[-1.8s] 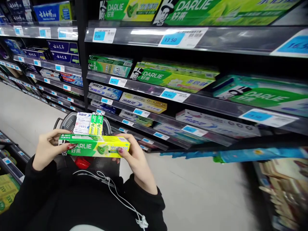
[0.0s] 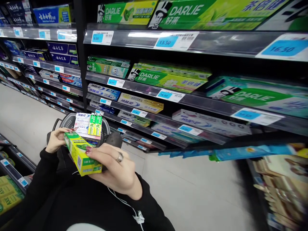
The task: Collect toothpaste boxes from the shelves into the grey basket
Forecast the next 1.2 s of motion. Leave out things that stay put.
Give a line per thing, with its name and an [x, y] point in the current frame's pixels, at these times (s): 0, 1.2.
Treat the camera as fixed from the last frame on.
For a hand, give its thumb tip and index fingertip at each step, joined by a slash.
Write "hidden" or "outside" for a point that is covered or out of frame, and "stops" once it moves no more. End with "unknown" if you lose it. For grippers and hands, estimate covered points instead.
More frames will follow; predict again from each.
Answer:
green and yellow Darlie toothpaste box: [81, 153] [100, 142]
left hand: [71, 142]/[67, 133] [91, 150]/[90, 139]
right hand: [84, 168]/[84, 152] [109, 136]/[109, 129]

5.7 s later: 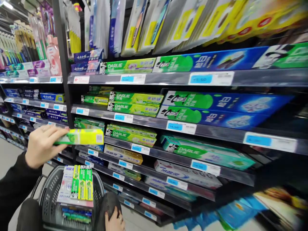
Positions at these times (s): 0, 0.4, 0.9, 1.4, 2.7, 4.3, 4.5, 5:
green and yellow Darlie toothpaste box: [79, 137] [64, 211] outside outside outside outside outside [64, 183]
left hand: [66, 138]/[68, 131] [57, 213]/[56, 201] outside/[39, 224] outside [37, 230]/[42, 214] outside [57, 230]/[64, 229] unknown
right hand: [105, 213]/[112, 209] [91, 217]/[93, 187] outside/[101, 217] [87, 214]/[82, 200] [96, 214]/[92, 204] outside/[83, 218] [84, 210]/[80, 195] [81, 198]/[85, 186]

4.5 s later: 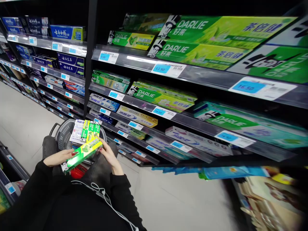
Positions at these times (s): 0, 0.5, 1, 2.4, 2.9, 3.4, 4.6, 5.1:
green and yellow Darlie toothpaste box: [82, 155] [79, 130] hidden [82, 129] stops
green and yellow Darlie toothpaste box: hidden hidden hidden [145, 13] [146, 4] [117, 68] [91, 142] [92, 140]
right hand: [97, 146]/[94, 137] [91, 140]/[95, 133] [90, 140]/[94, 133] unknown

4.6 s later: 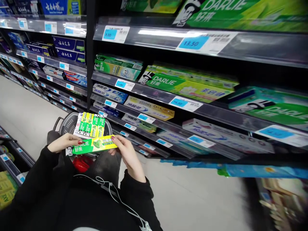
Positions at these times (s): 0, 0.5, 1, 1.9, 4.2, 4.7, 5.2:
green and yellow Darlie toothpaste box: [91, 146] [91, 141] [81, 126] [76, 119] [73, 121] stops
green and yellow Darlie toothpaste box: [150, 5] [150, 5] [150, 5] [150, 5] outside outside [86, 129]
left hand: [83, 144]/[85, 144] [81, 152]/[84, 141] unknown
right hand: [110, 136]/[108, 139] [112, 146]/[109, 136] [109, 137]/[105, 131] [101, 132]/[104, 127] outside outside [89, 131]/[87, 119]

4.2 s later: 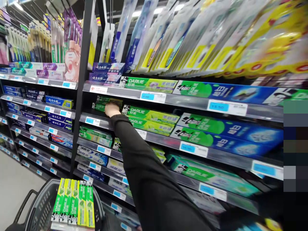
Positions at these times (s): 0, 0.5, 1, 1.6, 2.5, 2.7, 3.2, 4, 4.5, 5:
green and yellow Darlie toothpaste box: [105, 107] [102, 105] [79, 215] outside outside outside outside outside [73, 189] [72, 185]
right hand: [104, 108]/[106, 105] [102, 108]/[105, 105] [85, 219]/[81, 198] outside outside outside outside/[98, 213] outside/[95, 222] [84, 201]/[84, 188] [83, 193]/[83, 183]

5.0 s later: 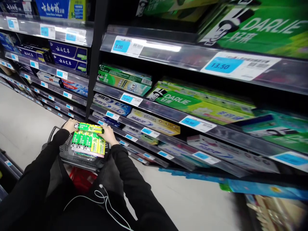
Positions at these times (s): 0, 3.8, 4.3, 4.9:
green and yellow Darlie toothpaste box: [89, 128] [80, 143] stops
green and yellow Darlie toothpaste box: hidden [103, 66] [80, 171] [87, 181]
left hand: [77, 130]/[78, 124] [58, 152]/[47, 140] [77, 184]/[71, 167] [89, 184]/[84, 173]
right hand: [99, 134]/[99, 127] [129, 66]/[118, 30] [95, 161]/[90, 152] unknown

